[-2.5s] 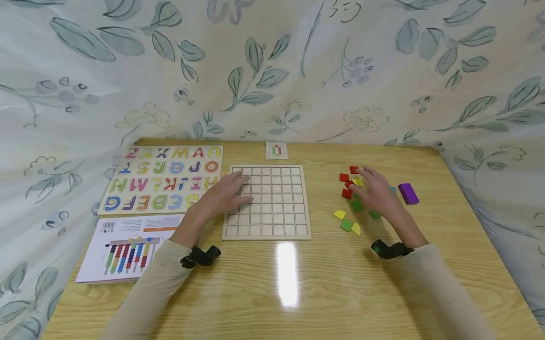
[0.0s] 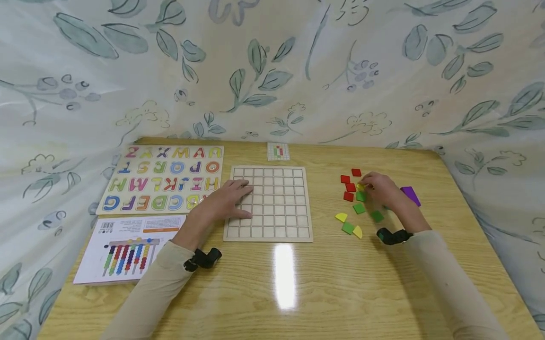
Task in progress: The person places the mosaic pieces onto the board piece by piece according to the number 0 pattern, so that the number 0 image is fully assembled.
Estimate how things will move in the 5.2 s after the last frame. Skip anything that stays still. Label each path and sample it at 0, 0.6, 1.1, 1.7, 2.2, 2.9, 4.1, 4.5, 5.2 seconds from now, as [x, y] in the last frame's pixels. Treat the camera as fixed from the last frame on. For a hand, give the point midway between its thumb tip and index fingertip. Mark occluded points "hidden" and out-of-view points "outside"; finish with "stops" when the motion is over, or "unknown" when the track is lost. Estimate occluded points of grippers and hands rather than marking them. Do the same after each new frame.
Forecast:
yellow quarter-circle mosaic piece: [362, 186] [361, 183] [301, 182] [259, 180] stops
right hand: [365, 187] [364, 184] [303, 185] [261, 182] [260, 183] [259, 184] [325, 191] [382, 194] [380, 189]

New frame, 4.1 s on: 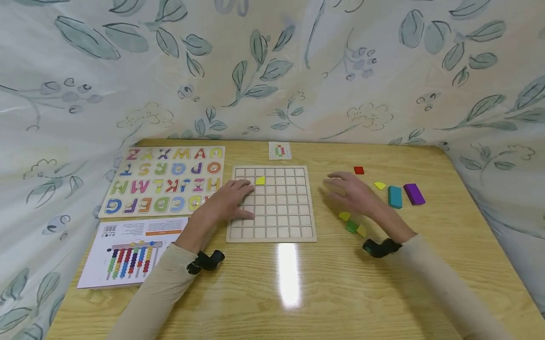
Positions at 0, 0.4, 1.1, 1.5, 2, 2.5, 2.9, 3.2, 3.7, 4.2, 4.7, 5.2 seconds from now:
yellow quarter-circle mosaic piece: [380, 185] [380, 185] [380, 185] [381, 185] [380, 185] [381, 189] [381, 188] [380, 188] [366, 175] [284, 182] [281, 180] [280, 179]
right hand: [328, 188] [384, 190] [383, 185] [381, 186] [383, 187] [382, 192] [381, 192] [381, 192] [361, 180] [285, 185] [279, 183] [280, 184]

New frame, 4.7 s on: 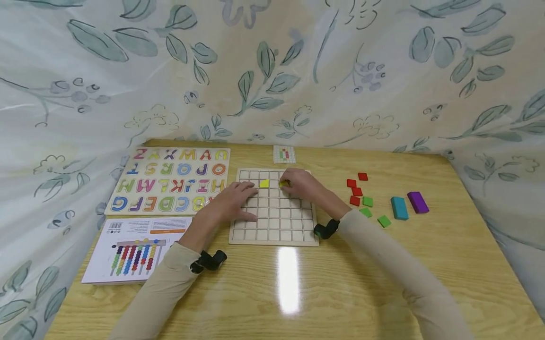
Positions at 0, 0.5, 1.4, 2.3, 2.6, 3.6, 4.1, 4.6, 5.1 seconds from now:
right hand: [283, 187] [283, 188] [283, 188] [357, 176] [367, 173] [363, 180] stops

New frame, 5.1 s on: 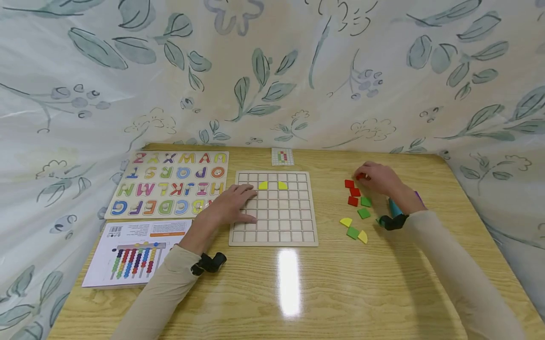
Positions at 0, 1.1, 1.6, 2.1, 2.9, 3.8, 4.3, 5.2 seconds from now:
red square mosaic piece: [361, 177] [273, 183] stops
right hand: [360, 178] [272, 189] [274, 189] [273, 189] [352, 209] [363, 188] [351, 186] [350, 186]

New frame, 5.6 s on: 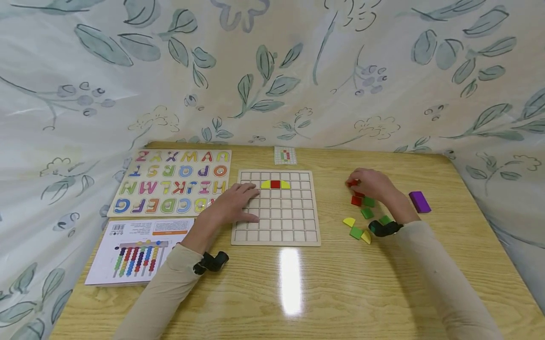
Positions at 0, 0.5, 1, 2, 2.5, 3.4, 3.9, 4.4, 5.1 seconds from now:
red square mosaic piece: [353, 183] [353, 183] [334, 181] [288, 192] stops
right hand: [353, 187] [352, 188] [334, 185] [287, 197] [287, 197] [285, 195] [286, 199] [290, 203] [361, 195]

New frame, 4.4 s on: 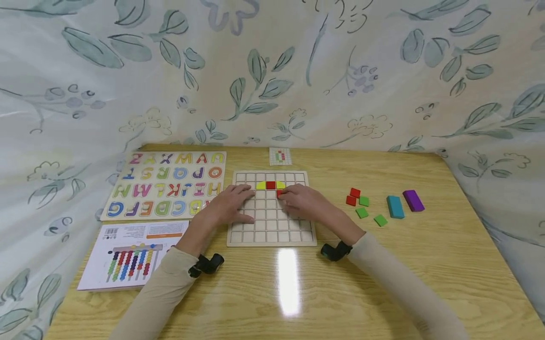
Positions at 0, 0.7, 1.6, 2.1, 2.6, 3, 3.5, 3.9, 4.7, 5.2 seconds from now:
red square mosaic piece: [355, 193] [355, 193] [356, 190] [357, 186] [356, 187] [356, 188] [335, 185] [295, 199] [284, 202] [282, 203]
right hand: [285, 203] [356, 194] [355, 191] [358, 187] [356, 187] [356, 191] [336, 188] [294, 204] [283, 205] [283, 208]

